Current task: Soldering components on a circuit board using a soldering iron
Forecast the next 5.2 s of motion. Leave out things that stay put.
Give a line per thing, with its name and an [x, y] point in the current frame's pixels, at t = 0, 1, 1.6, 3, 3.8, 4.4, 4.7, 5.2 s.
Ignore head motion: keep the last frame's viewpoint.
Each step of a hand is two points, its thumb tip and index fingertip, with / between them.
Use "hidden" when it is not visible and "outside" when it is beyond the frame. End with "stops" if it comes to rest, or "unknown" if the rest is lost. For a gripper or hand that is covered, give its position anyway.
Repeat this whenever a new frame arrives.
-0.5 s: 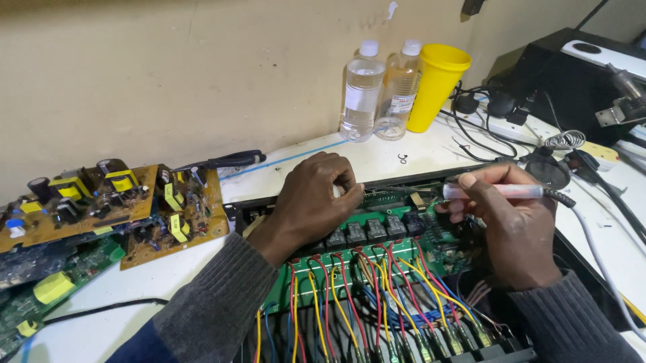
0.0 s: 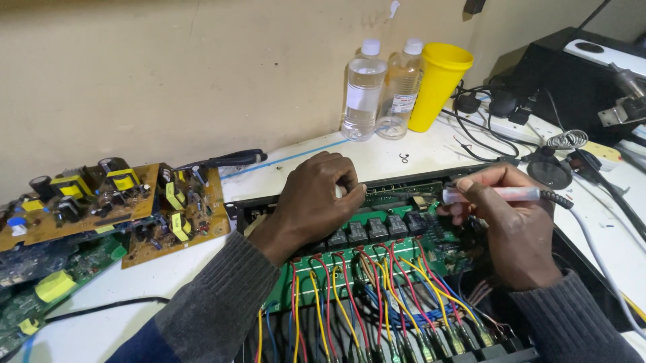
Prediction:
white-handled soldering iron: [493, 195] [508, 191] [497, 194] stops
right hand: [463, 181]/[467, 192] [484, 178]/[488, 186] [468, 181]/[472, 191] stops

